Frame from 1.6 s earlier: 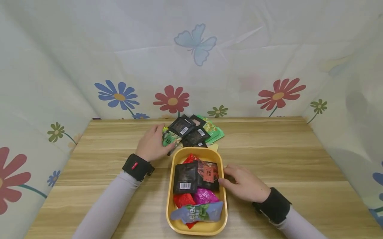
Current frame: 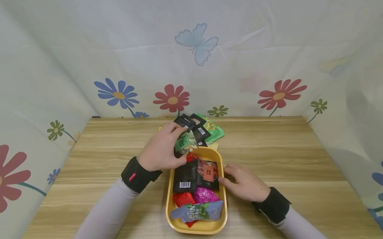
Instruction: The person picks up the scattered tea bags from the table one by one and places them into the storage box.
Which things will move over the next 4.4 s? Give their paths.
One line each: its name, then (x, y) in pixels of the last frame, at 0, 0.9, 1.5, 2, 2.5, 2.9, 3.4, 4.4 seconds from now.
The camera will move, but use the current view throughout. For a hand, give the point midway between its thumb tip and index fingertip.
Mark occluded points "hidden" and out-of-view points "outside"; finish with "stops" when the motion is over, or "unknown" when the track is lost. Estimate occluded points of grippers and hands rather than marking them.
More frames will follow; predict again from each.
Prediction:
tea bag with light green label: (186, 143) (208, 180) stops
black tea bag with barcode: (184, 122) (184, 122) (184, 126) (185, 125) (185, 131) (189, 149) (184, 183) (184, 183)
left hand: (190, 142) (185, 133) (186, 124) (186, 126) (188, 131) (193, 150) (191, 142) (188, 123)

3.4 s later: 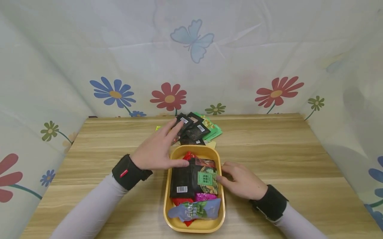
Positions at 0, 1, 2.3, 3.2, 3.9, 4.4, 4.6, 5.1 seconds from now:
black tea bag with barcode: (184, 123) (184, 123) (191, 143) (205, 183) stops
left hand: (189, 141) (186, 122) (193, 145) (178, 132) (176, 136) (178, 138) stops

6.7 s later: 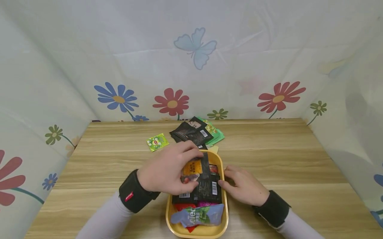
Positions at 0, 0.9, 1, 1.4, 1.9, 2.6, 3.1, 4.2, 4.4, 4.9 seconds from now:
tea bag with orange label: (194, 169) (205, 188) stops
small yellow-green Lipton tea bag: (157, 142) (157, 142) (157, 142) (161, 142) (163, 144) (163, 148) (173, 144) (206, 167) stops
left hand: (205, 169) (175, 137) (172, 137) (168, 143) (167, 143) (167, 147) (178, 144) (192, 136) (189, 130) (193, 134)

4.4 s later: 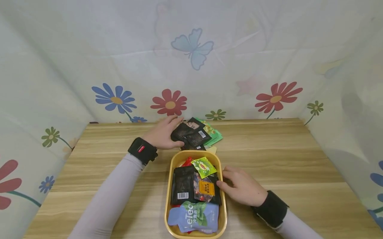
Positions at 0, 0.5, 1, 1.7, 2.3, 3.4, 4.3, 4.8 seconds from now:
black tea bag with barcode: (198, 137) (198, 137) (191, 138) (170, 138) (193, 172) (205, 217) stops
left hand: (187, 130) (191, 135) (186, 138) (173, 139) (199, 171) (178, 139) (177, 140) (169, 136)

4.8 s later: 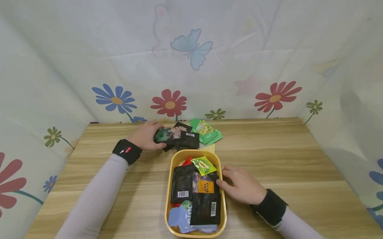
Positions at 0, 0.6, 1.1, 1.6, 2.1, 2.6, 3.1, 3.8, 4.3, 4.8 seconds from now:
black tea bag with teal label: (165, 135) (181, 147) (205, 193) stops
black tea bag with barcode: (190, 139) (190, 139) (190, 139) (190, 139) (190, 139) (189, 140) (182, 134) (191, 161) (180, 181) (180, 181)
left hand: (169, 135) (189, 148) (199, 160) (182, 135) (189, 140) (195, 141) (187, 134) (200, 162) (189, 142) (175, 132)

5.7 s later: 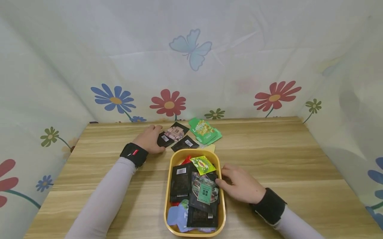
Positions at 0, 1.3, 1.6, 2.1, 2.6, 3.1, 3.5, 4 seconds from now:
black tea bag with barcode: (165, 139) (197, 172) stops
black tea bag with pink label: (177, 132) (177, 132) (177, 132) (179, 133) (179, 131) (173, 133) (179, 133) (195, 164)
left hand: (168, 136) (204, 161) (192, 138) (183, 131) (182, 134) (177, 131) (183, 132) (199, 162)

